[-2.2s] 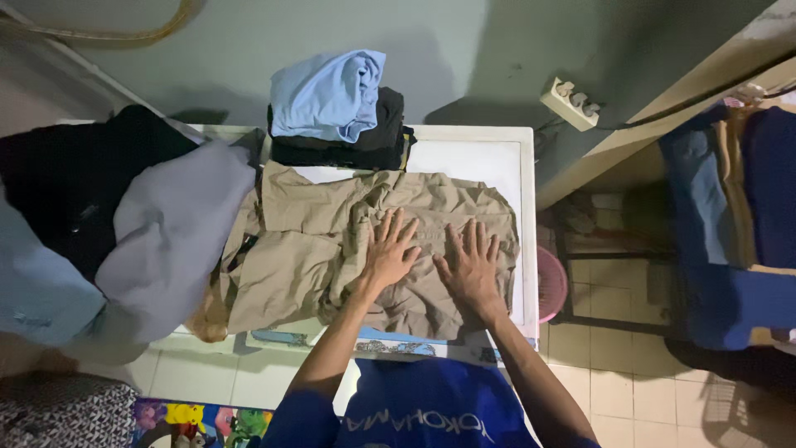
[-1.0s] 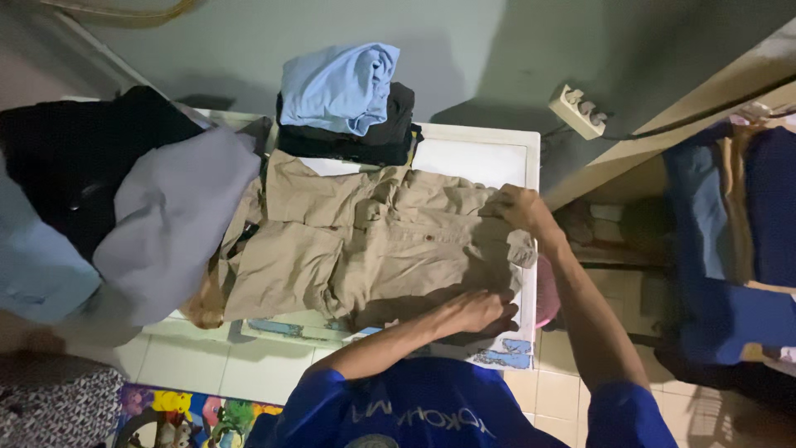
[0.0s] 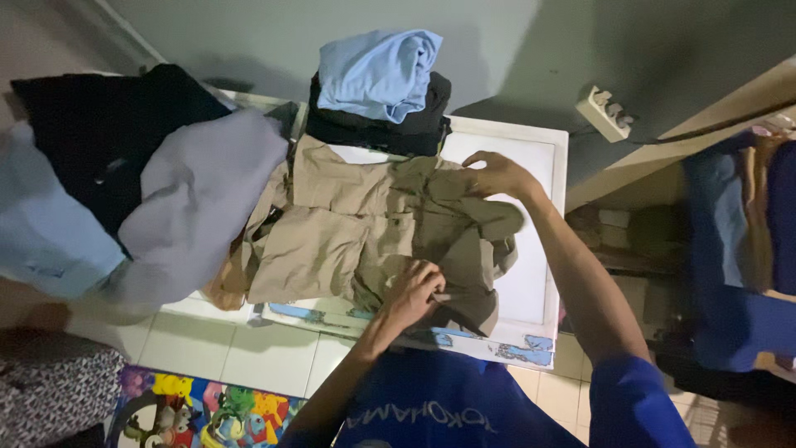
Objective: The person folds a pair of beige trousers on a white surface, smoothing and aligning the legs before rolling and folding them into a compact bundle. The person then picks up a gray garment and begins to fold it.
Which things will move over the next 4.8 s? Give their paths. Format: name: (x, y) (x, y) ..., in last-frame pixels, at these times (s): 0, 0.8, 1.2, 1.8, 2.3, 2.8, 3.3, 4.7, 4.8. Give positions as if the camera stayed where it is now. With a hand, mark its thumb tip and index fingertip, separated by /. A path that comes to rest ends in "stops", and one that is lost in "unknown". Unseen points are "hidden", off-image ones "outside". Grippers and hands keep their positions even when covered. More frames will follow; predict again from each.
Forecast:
beige garment: (386, 234) (382, 235) (381, 232) (379, 233) (380, 231) (376, 232) (374, 232) (400, 233) (402, 234)
left hand: (438, 300)/(438, 288) (467, 227)/(456, 214) (455, 207)/(456, 185) (449, 215)/(458, 197) (453, 215)/(463, 195) (455, 264)/(453, 254) (442, 262)/(444, 251) (471, 264)/(474, 248) (460, 254)/(463, 242)
right hand: (463, 190)/(460, 169) (497, 266)/(498, 256) (479, 261)/(478, 249) (471, 312)/(465, 286) (452, 303)/(445, 292) (462, 282)/(464, 270) (462, 284)/(460, 276) (518, 201)/(531, 190) (510, 212)/(519, 203)

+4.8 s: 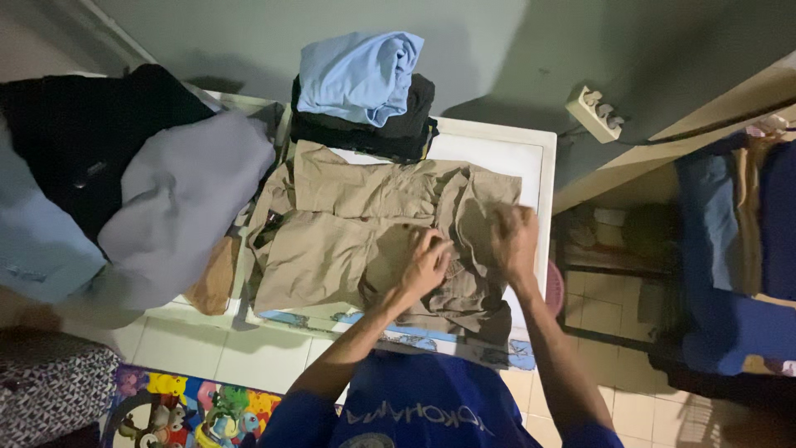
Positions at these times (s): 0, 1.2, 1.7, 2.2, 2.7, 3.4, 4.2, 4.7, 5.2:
left hand: (447, 255)/(450, 243) (449, 249)/(440, 249) (454, 237)/(448, 240) (453, 237)/(444, 235) (440, 235)/(435, 239) (440, 247)/(436, 243) (466, 193)/(463, 172) (468, 171)/(464, 168) (465, 177)/(465, 163)
right hand: (495, 213)/(504, 205) (467, 284)/(467, 274) (468, 307)/(471, 297) (462, 323)/(469, 297) (472, 309)/(474, 297) (478, 311)/(477, 298) (522, 200)/(529, 174) (510, 178)/(518, 175) (515, 192)/(529, 173)

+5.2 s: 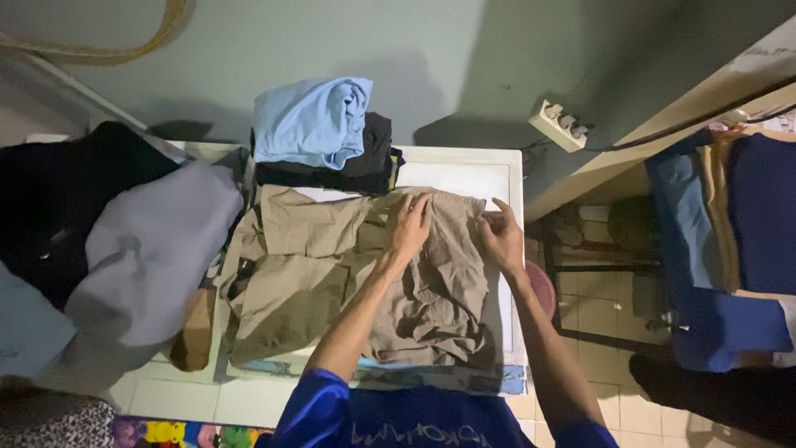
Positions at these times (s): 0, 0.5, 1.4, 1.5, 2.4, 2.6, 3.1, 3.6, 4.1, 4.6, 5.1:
beige garment: (362, 275) (362, 280) (352, 283) stops
left hand: (431, 209)/(429, 195) (434, 304)/(434, 298) (439, 277)/(431, 277) (440, 277)/(433, 279) (452, 282)/(449, 289) (451, 284)/(448, 289) (443, 285)/(442, 280) (427, 289)/(422, 279) (436, 320)/(437, 300) (425, 328)/(433, 307) (428, 352)/(425, 343)
right hand: (480, 222)/(493, 200) (490, 303)/(495, 291) (465, 319)/(466, 317) (464, 319)/(466, 315) (467, 319)/(468, 315) (465, 319)/(468, 313) (465, 321)/(469, 317) (466, 327)/(466, 314) (460, 342)/(469, 321) (460, 357)/(468, 332) (459, 363)/(465, 338)

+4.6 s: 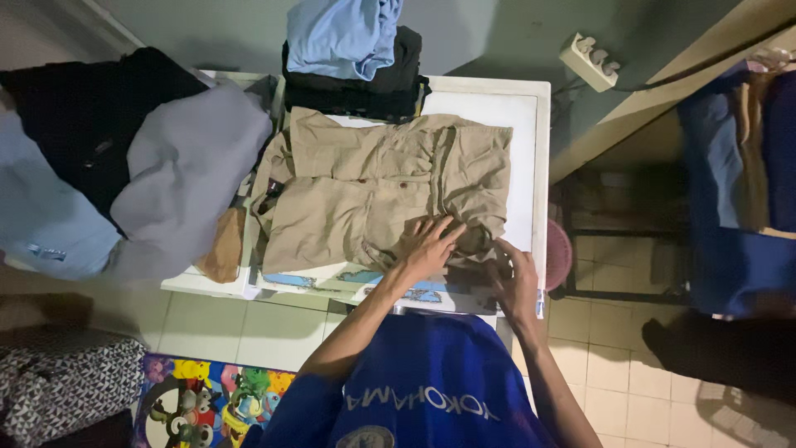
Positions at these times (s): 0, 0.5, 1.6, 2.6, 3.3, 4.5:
beige garment: (386, 197) (387, 200) (391, 198) (437, 205) (409, 216) (412, 203)
left hand: (455, 247)/(464, 225) (458, 265)/(455, 259) (487, 275)/(514, 267) (542, 287)/(558, 282) (436, 268)/(435, 260) (481, 179)/(485, 155)
right hand: (490, 266)/(500, 241) (489, 271)/(497, 246) (515, 177)/(523, 163) (563, 148)/(574, 143) (456, 160)/(460, 150) (447, 261)/(435, 236)

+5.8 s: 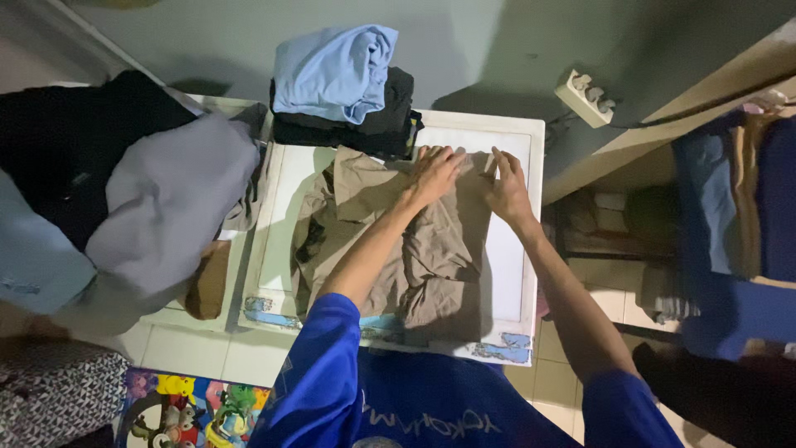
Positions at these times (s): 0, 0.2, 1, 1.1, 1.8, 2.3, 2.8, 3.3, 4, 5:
beige garment: (396, 241) (395, 240) (390, 246) stops
left hand: (458, 169)/(464, 154) (458, 170)/(460, 163) (450, 169)/(447, 168) (449, 169)/(447, 168) (444, 224)/(448, 207) (418, 256)/(417, 233) (429, 300)/(431, 274) (423, 326)/(423, 277) (430, 296)/(428, 263) (454, 318)/(465, 309)
right hand: (482, 180)/(494, 151) (477, 173)/(481, 160) (475, 169)/(478, 162) (476, 170)/(480, 159) (471, 194)/(470, 180) (448, 230)/(457, 201) (440, 274)/(442, 249) (429, 322)/(439, 271) (448, 268)/(453, 242) (479, 204)/(492, 191)

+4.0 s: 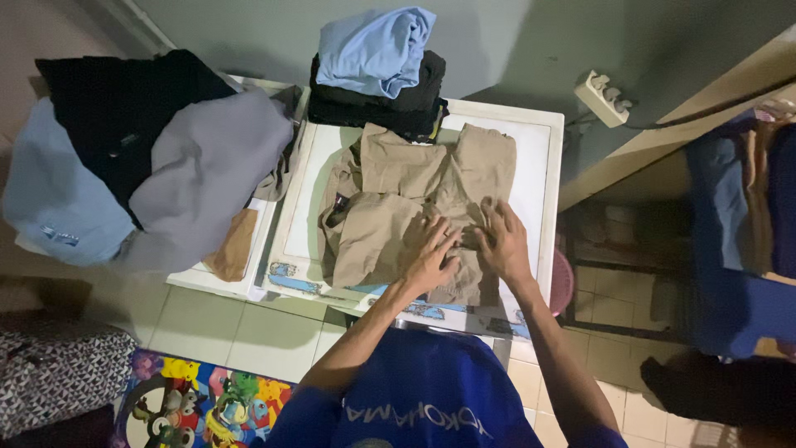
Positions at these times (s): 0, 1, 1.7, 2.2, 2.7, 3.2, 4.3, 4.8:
beige garment: (419, 212) (417, 217) (458, 225) (438, 225) (430, 226) (451, 223) (445, 213) (445, 213)
left hand: (459, 260)/(458, 229) (479, 288)/(490, 280) (526, 285)/(530, 276) (479, 269)/(466, 266) (430, 270)/(421, 246) (420, 249)/(426, 234) (441, 220)/(439, 206) (383, 230)/(366, 218)
right hand: (478, 233)/(485, 206) (509, 177)/(522, 167) (551, 165)/(554, 164) (488, 152)/(492, 142) (441, 200)/(435, 184) (476, 215)/(476, 198) (533, 209)/(533, 206) (530, 222)/(537, 220)

